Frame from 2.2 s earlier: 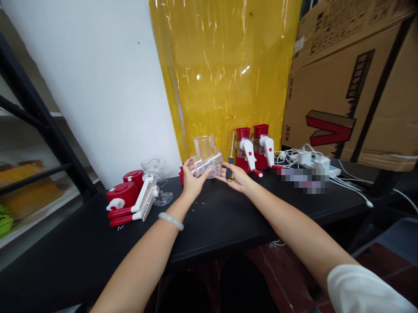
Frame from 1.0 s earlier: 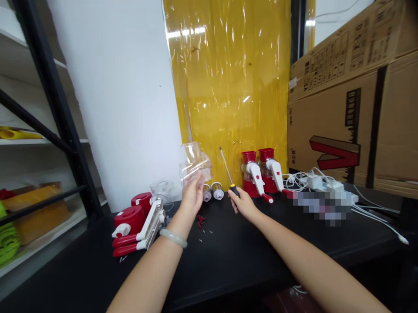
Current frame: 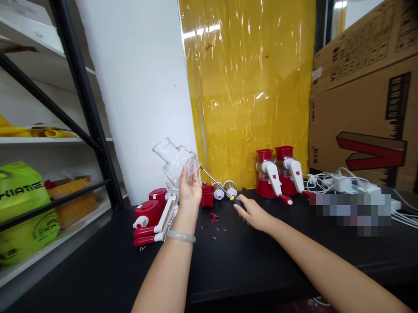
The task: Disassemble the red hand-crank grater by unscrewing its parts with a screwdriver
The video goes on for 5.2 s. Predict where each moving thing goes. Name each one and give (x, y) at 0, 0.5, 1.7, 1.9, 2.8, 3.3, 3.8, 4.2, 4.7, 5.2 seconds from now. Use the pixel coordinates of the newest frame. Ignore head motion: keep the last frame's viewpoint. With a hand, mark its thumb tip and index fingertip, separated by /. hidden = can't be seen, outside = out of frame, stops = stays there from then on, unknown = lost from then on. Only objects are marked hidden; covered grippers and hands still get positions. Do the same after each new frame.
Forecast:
clear plastic grater housing: (178, 162) (183, 159) (217, 147) stops
left hand: (185, 167)/(186, 165) (192, 165)/(189, 166) (223, 155)/(217, 152) (220, 155)/(213, 153) (220, 156)/(211, 155) (221, 156)/(212, 153) stops
right hand: (234, 206)/(237, 207) (233, 206)/(235, 209) (228, 209)/(233, 210) (229, 208)/(231, 210) (231, 206)/(227, 204) (230, 207)/(230, 206) (230, 209)/(228, 195) (234, 207)/(233, 191) (230, 210)/(231, 192) (228, 213)/(227, 196)

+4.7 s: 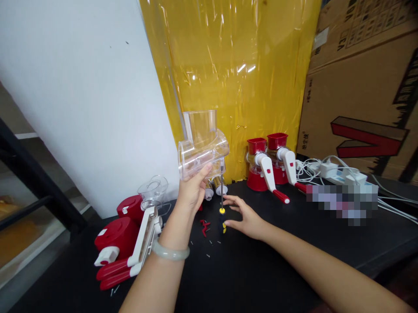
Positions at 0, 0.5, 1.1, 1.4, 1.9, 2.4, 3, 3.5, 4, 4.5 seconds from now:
right hand: (224, 223)/(223, 199) (223, 228)/(219, 203) (221, 230)/(222, 204) (222, 227)/(222, 203) (222, 224)/(222, 203) (224, 222)/(221, 202) (223, 224)/(224, 201) (224, 221)/(222, 211) (225, 222)/(224, 211) (227, 224)/(222, 203)

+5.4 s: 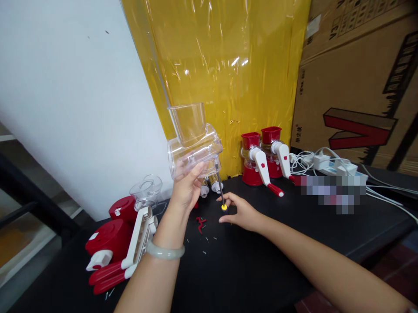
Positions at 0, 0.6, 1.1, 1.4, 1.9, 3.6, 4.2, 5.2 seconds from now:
clear plastic grater housing: (194, 143) (194, 144) (194, 144) (194, 144) (188, 144) (201, 158) (211, 198) (182, 211)
black and yellow screwdriver: (223, 202) (224, 201) (225, 202) (225, 202) (225, 201) hidden (233, 161) (240, 198)
left hand: (204, 164)/(192, 156) (204, 164)/(192, 158) (205, 164)/(192, 158) (204, 163)/(193, 157) (198, 158)/(189, 157) (207, 167)/(209, 163) (190, 211)/(165, 180) (180, 213)/(179, 190)
right hand: (219, 224)/(218, 201) (223, 220)/(216, 201) (225, 229)/(220, 203) (224, 228)/(218, 203) (224, 227)/(223, 217) unknown

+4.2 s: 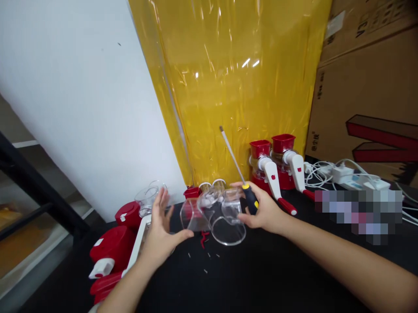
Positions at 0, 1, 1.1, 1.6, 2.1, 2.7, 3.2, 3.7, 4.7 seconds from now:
clear plastic grater housing: (214, 215) (183, 228) (183, 227) (183, 230) (186, 225) (181, 225) (177, 221) stops
black and yellow screwdriver: (240, 174) (247, 214) (245, 215) (240, 218) (236, 205) (232, 192) stops
left hand: (192, 229)/(168, 191) (181, 230)/(182, 204) (182, 226)/(182, 203) (185, 247)/(192, 205) (189, 241)/(191, 198) (185, 237)/(184, 197) (181, 232)/(180, 194) (182, 234)/(181, 196) (182, 236)/(182, 196)
right hand: (236, 219)/(233, 188) (258, 222)/(249, 208) (257, 221)/(247, 207) (254, 219)/(241, 210) unknown

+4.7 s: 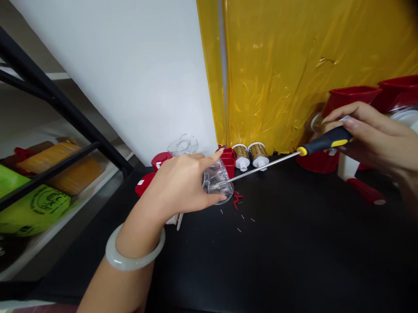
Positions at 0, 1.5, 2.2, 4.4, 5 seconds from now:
clear plastic grater housing: (216, 180) (217, 178) (219, 177) (206, 173) (227, 158)
black and yellow screwdriver: (287, 156) (290, 157) (295, 154) hidden (332, 182)
left hand: (221, 195)/(221, 151) (221, 192)/(221, 150) (223, 192)/(224, 150) (210, 187)/(225, 152) (263, 175)/(282, 169)
right hand: (337, 118)/(329, 123) (343, 128)/(335, 123) (373, 105)/(328, 126) unknown

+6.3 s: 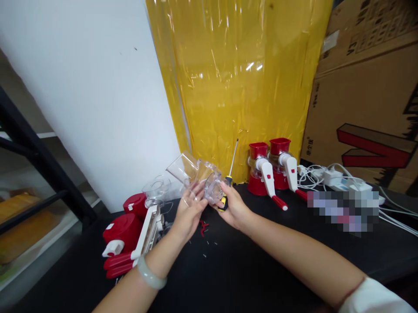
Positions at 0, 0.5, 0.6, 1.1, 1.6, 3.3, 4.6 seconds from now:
clear plastic grater housing: (198, 177) (187, 159) (182, 156) (120, 152) (125, 152) hidden (194, 165)
black and yellow screwdriver: (231, 171) (219, 157) (214, 158) (195, 201) (195, 203) (220, 213) (223, 210)
left hand: (205, 198)/(196, 182) (195, 171)/(201, 166) (183, 165)/(191, 161) (123, 158)/(136, 150) (134, 159)/(145, 151) unknown
right hand: (220, 182)/(221, 189) (210, 162)/(207, 170) (212, 165)/(208, 172) (196, 214)/(198, 217) (194, 217)/(195, 221) (218, 228)/(210, 207) (225, 223)/(213, 217)

